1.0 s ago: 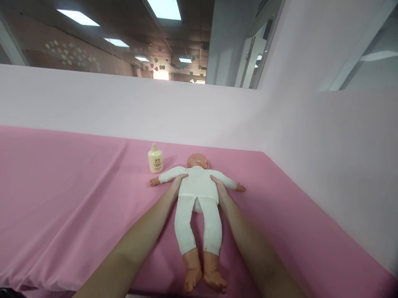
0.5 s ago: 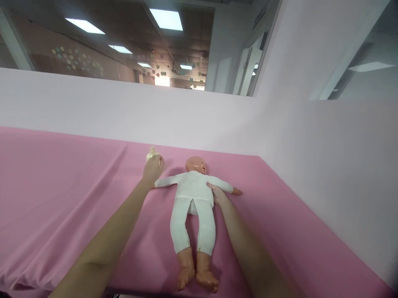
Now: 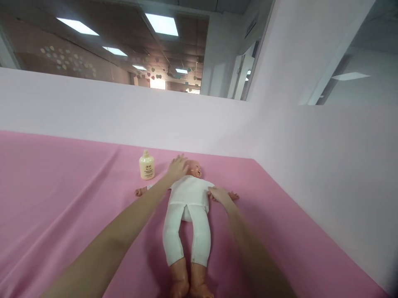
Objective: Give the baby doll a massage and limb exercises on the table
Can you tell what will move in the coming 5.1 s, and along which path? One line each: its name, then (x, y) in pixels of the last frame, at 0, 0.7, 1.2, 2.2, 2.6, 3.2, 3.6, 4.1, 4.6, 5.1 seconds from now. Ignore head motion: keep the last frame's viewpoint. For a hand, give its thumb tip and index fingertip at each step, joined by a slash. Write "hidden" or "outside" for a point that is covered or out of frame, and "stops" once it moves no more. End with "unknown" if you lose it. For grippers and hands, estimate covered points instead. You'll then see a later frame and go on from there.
right hand: (208, 185)/(212, 187) (186, 167)/(187, 160) (187, 168)/(193, 160) (188, 166)/(191, 159) (189, 166)/(190, 160) (189, 166)/(194, 162) (189, 166)/(190, 159) (189, 167)/(190, 159) (188, 166)/(192, 162) (189, 167)/(192, 159)

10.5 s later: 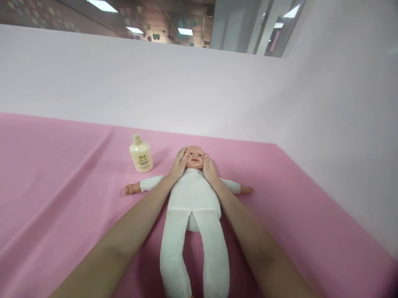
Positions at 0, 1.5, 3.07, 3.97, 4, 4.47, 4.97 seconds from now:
left hand: (186, 153)/(187, 147) (182, 152)/(187, 146) (190, 157)/(186, 146) (190, 157)/(186, 146) (192, 159)/(186, 146) (195, 165)/(185, 145) (191, 158)/(186, 146)
right hand: (205, 155)/(198, 155) (205, 154)/(200, 152) (194, 161)/(203, 150) (196, 159)/(202, 149) (196, 161)/(202, 150) (197, 165)/(202, 150) (200, 162)/(202, 150)

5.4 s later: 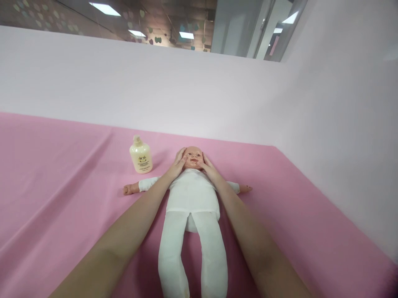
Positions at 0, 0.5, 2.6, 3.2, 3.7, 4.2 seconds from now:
left hand: (187, 156)/(186, 148) (193, 164)/(185, 147) (182, 168)/(186, 147) (183, 168)/(186, 147) (191, 167)/(186, 147) (189, 165)/(186, 147)
right hand: (195, 162)/(202, 151) (202, 163)/(201, 151) (200, 170)/(202, 152) (199, 169)/(202, 152) (193, 169)/(203, 151) unknown

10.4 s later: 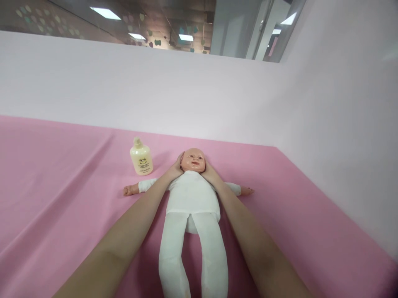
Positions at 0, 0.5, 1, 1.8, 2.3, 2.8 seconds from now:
left hand: (189, 155)/(190, 151) (189, 150)/(189, 149) (188, 168)/(185, 149) (190, 161)/(185, 148) stops

